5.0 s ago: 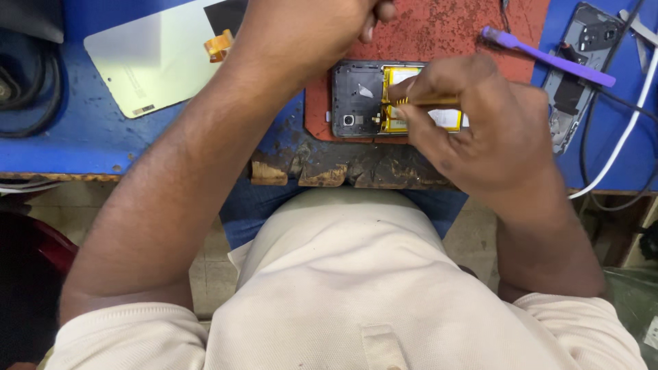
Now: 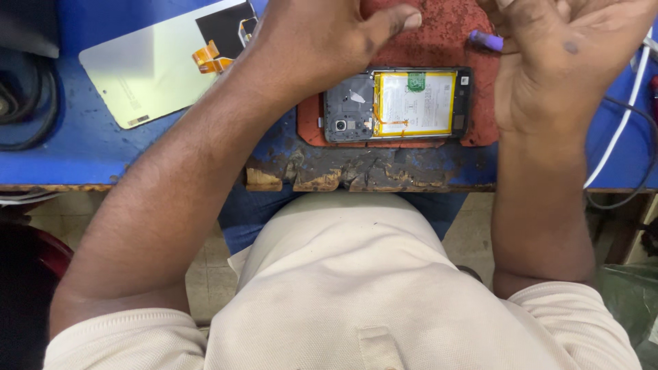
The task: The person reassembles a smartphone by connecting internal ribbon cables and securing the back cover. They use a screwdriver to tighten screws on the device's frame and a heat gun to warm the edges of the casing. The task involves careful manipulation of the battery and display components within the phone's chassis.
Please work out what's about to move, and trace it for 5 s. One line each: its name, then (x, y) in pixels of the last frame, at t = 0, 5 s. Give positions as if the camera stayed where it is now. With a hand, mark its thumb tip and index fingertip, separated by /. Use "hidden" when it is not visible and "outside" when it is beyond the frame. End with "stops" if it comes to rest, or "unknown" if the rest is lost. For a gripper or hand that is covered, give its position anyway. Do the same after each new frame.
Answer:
right hand: outside (491, 28)/(570, 6)

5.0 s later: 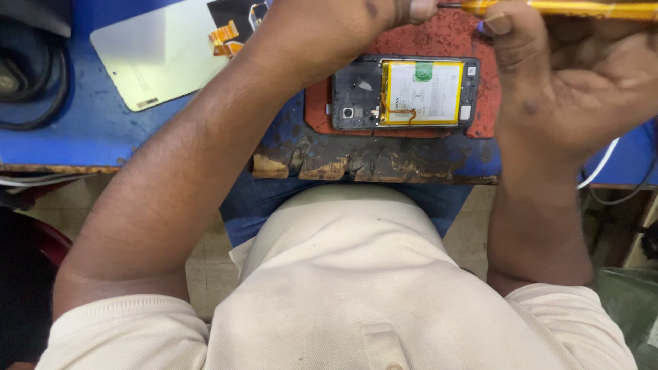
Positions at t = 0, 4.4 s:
gold precision screwdriver: (560, 8) (620, 80)
right hand: (507, 17)/outside (580, 98)/(616, 82)

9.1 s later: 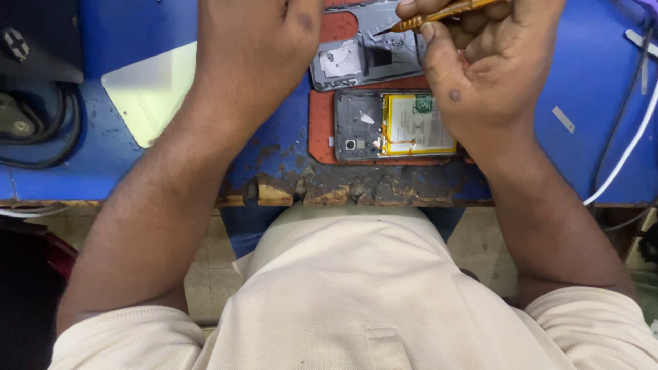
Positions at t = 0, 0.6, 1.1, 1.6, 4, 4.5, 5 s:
gold precision screwdriver: (447, 11) (518, 22) (529, 38) (521, 52) (491, 100) (492, 69) (492, 37)
right hand: (434, 29)/outside (483, 31)/outside (492, 45)/(551, 22) (484, 54)/(550, 29) (464, 103)/(503, 92) (468, 37)/(496, 15) (495, 43)/(554, 8)

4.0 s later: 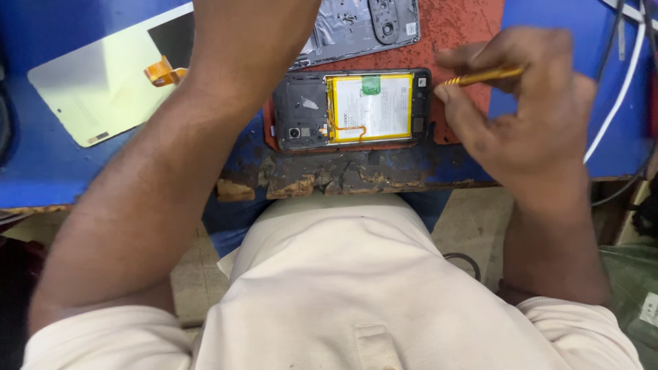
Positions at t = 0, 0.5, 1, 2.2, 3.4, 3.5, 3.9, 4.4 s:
gold precision screwdriver: (483, 77) (483, 43) (483, 8) (550, 29) (561, 37) (561, 40) (570, 43) (514, 63)
tiny screw: hidden hidden hidden (434, 38) (444, 42) (445, 44) (445, 47) hidden
right hand: (454, 82)/(496, 68) (458, 8)/outside (486, 14)/outside (507, 39)/outside (509, 40)/(604, 3) (508, 44)/(609, 1) (515, 49)/outside (482, 72)/(536, 50)

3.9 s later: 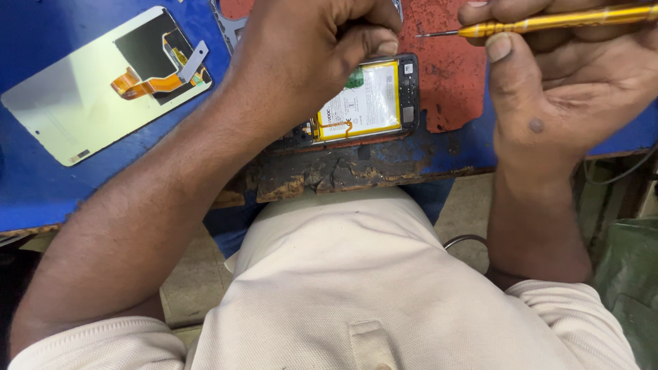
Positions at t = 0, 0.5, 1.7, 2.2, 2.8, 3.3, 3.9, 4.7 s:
gold precision screwdriver: (550, 22) (491, 48) (481, 38) (464, 58) (505, 43) (519, 48) (493, 78) (472, 83)
left hand: (394, 44)/(392, 34) (394, 53)/(385, 38) (390, 69)/(383, 49) (389, 66)/(377, 51) (393, 67)/(374, 48) (396, 70)/(377, 52) (376, 68)/(369, 63) (383, 77)/(371, 65)
right hand: (492, 32)/outside (461, 59)/(511, 33) (455, 53)/(478, 42) (444, 47)/(477, 26) (462, 51)/(536, 21) (471, 56)/(552, 28) (461, 79)/(521, 62) (440, 78)/(481, 64)

